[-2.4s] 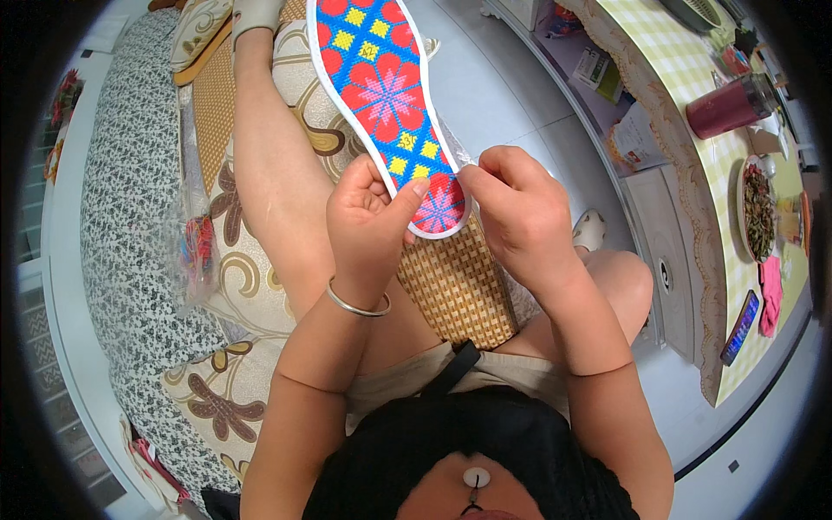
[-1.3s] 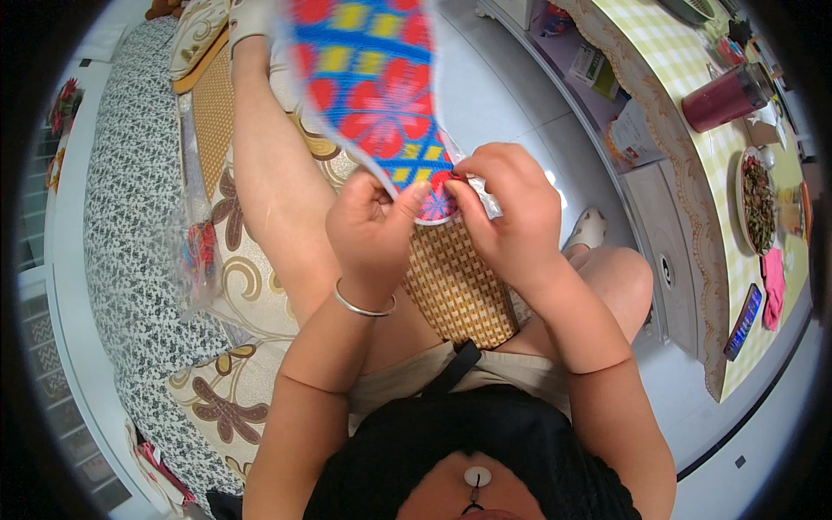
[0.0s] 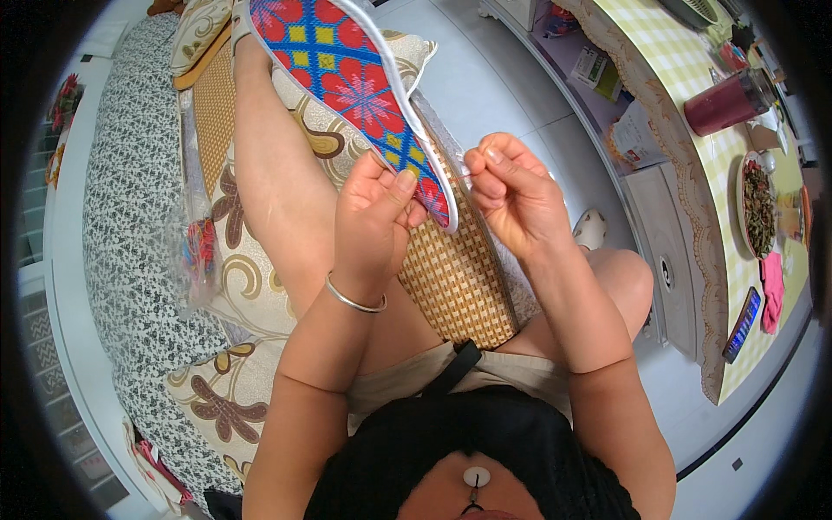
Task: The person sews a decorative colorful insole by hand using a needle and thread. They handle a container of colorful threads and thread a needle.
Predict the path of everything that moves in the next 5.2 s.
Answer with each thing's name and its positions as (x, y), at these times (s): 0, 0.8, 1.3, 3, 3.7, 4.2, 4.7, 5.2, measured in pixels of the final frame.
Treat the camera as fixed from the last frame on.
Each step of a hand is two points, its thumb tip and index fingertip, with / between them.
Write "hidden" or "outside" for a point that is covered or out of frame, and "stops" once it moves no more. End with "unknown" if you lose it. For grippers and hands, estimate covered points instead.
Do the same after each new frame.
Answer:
colorful embroidered insole: (361, 100) (389, 112) (438, 142) (461, 229) (476, 205) (479, 218) (478, 222) (484, 229)
sewing needle: (464, 175) (464, 173) (463, 171) (441, 192) (458, 186) (457, 197) stops
left hand: (411, 170)/(414, 152) (401, 171)/(452, 164) (434, 203)/(448, 173) (394, 180)/(402, 177) (411, 183)/(427, 175) (424, 197)/(432, 180) (425, 196)/(435, 179) (427, 196)/(439, 181)
right hand: (495, 148)/(490, 149) (454, 189)/(445, 184) (476, 176)/(474, 167) (478, 205)/(464, 194) (477, 190)/(475, 185) (474, 199)/(473, 195) stops

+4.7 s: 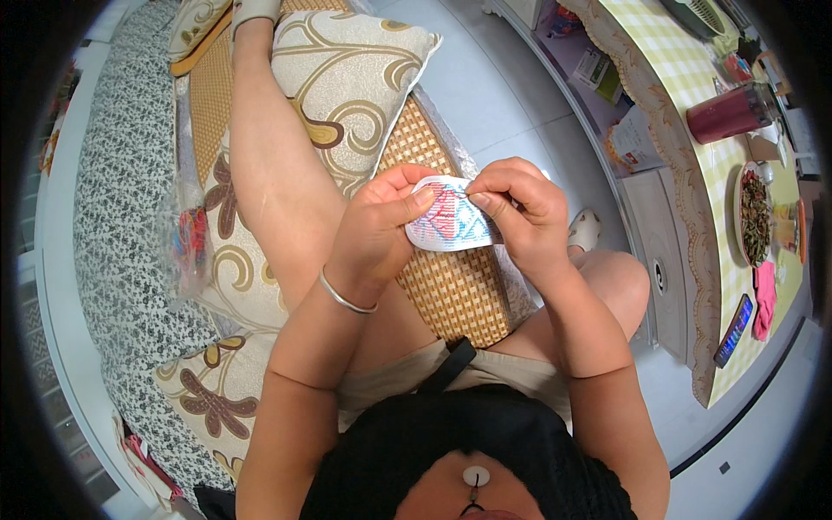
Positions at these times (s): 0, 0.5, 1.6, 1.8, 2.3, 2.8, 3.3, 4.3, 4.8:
colorful embroidered insole: (481, 218) (487, 226) (482, 197) (480, 209) (485, 220) (483, 210) (481, 208) (469, 200) (465, 185)
sewing needle: (462, 192) (466, 196) (469, 181) (463, 185) (468, 193) (468, 185) (481, 191) hidden hidden
left hand: (428, 190)/(439, 173) (431, 190)/(443, 175) (443, 189)/(456, 174) (431, 187)/(445, 173) (439, 193)/(437, 178) (446, 199)/(441, 175) (446, 201)/(435, 172) (461, 195)/(465, 188) (472, 191)/(469, 187)
right hand: (480, 195)/(478, 191) (482, 199)/(481, 193) (484, 186)/(484, 180) (483, 192)/(481, 183) (485, 196)/(486, 191) (488, 191)/(489, 185) (492, 196)/(498, 194) (489, 188)/(495, 187) (485, 181)/(492, 168)

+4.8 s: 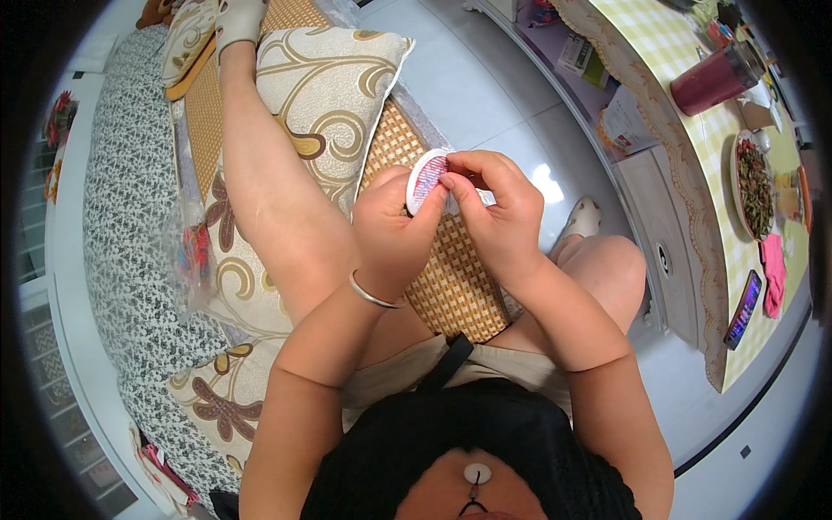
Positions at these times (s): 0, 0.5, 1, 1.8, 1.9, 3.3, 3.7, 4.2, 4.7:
colorful embroidered insole: (434, 182) (442, 184) (428, 208) (393, 281) (390, 291) (349, 297) (347, 306) (356, 315) (378, 314)
short red thread: hidden hidden hidden hidden hidden hidden (304, 311) (334, 340) (325, 346)
left hand: (441, 187)/(439, 183) (450, 192)/(450, 184) (422, 228)/(423, 217) (350, 289)/(362, 274) (358, 301)/(369, 287) (296, 319)/(300, 314) (283, 315)/(293, 322) (220, 315)/(224, 312) (257, 305)/(258, 302)
right hand: (453, 175)/(458, 162) (462, 175)/(468, 168) (444, 198)/(449, 197) (393, 301)/(393, 289) (384, 304)/(385, 292) (348, 349)/(340, 346) (351, 347)/(333, 338) (347, 345)/(347, 343) (454, 274)/(454, 275)

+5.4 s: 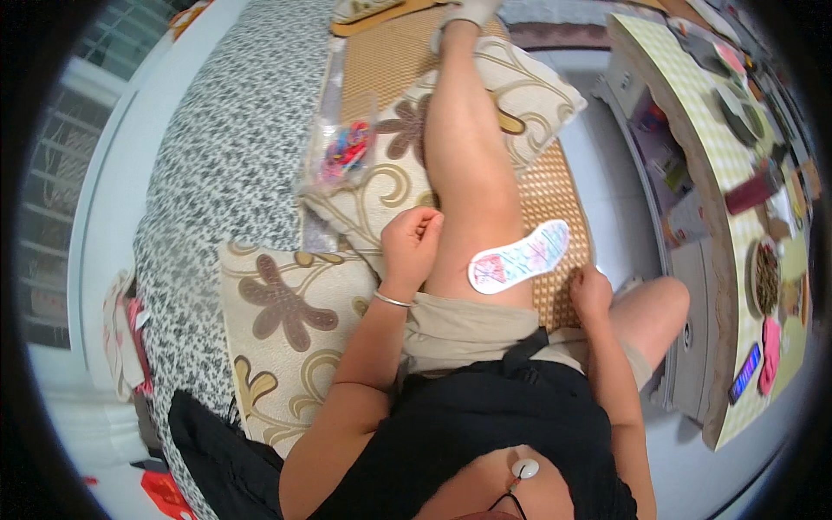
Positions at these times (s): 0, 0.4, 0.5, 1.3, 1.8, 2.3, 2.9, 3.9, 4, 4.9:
bundle of colorful threads: (346, 151) (346, 151) (346, 151) (346, 151) (354, 147) (303, 119) (358, 149) (343, 153) stops
left hand: (434, 217)/(433, 217) (318, 164)/(314, 163) (319, 157)/(316, 155) (299, 176)/(282, 158) (336, 151)/(342, 139) (281, 127)/(283, 115) (368, 174)/(354, 165) (409, 342)/(410, 339) (412, 326)/(409, 325) (388, 270)/(378, 277)

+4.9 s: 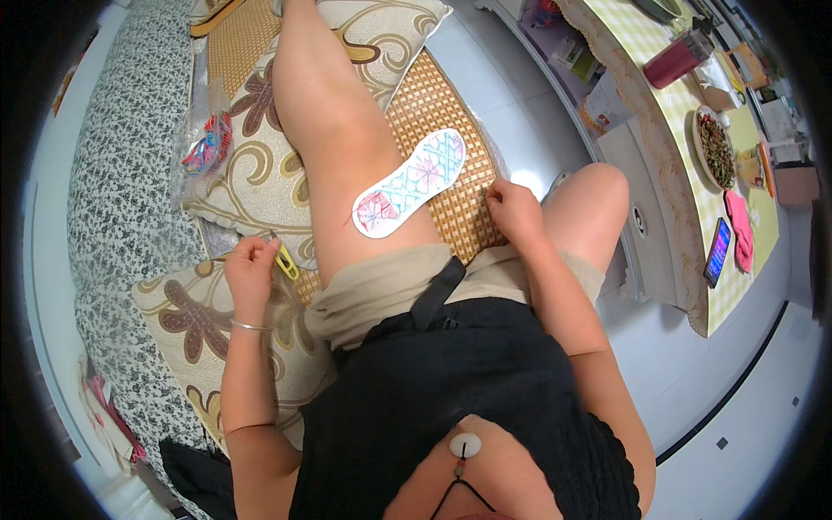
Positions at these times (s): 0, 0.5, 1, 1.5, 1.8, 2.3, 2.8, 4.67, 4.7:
yellow thread snips: (285, 260) (307, 255) (314, 257) (369, 262) (416, 273) (411, 210) (401, 206) (388, 215) (388, 215)
left hand: (278, 245)/(270, 257) (294, 244)/(290, 252) (299, 250)/(294, 256) (350, 260)/(347, 260) (395, 273)/(393, 268) (351, 226)/(344, 220) (342, 218)/(339, 219) (341, 228)/(343, 227) (341, 229)/(343, 227)
right hand: (495, 197)/(494, 198) (490, 197)/(488, 197) (487, 198)/(488, 197) (494, 196)/(493, 187) (433, 257)/(411, 273) (427, 216)/(416, 218) (416, 215)/(414, 197) (398, 231)/(395, 201) (398, 231)/(395, 201)

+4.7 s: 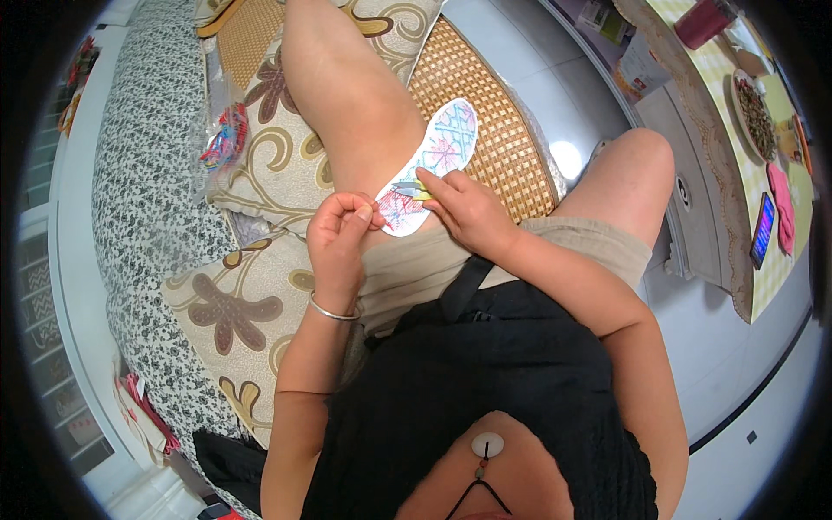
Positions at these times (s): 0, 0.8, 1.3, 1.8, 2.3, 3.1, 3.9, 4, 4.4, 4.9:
colorful embroidered insole: (432, 165) (431, 167) (435, 166) (433, 167) (431, 170) (428, 167) (274, 128) stops
yellow thread snips: (419, 191) (417, 193) (422, 192) (427, 188) (457, 170) (471, 183) (480, 197) (480, 197) (480, 197) hidden
clear plastic container: (222, 131) (222, 131) (222, 131) (222, 131) (222, 131) (222, 131) (222, 131) (222, 131) (227, 134) (403, 216)
bundle of colorful threads: (226, 136) (226, 136) (226, 136) (226, 136) (226, 136) (226, 136) (226, 136) (226, 136) (231, 137) (388, 235)
left hand: (367, 208)/(369, 207) (367, 209)/(369, 209) (371, 211)/(373, 212) (228, 161)/(230, 163) (274, 147)/(260, 138) (392, 216)/(376, 217) (292, 167)/(273, 161) (240, 153)/(222, 152) (215, 179)/(215, 179) (309, 221)/(306, 208)
right hand: (430, 208)/(424, 176) (431, 206)/(419, 177) (434, 203)/(421, 176) (437, 204)/(431, 173) (464, 186)/(464, 159) (482, 199)/(493, 198) (531, 167)/(531, 167) (529, 165)/(531, 166) (522, 154)/(525, 160) (519, 146)/(518, 137)

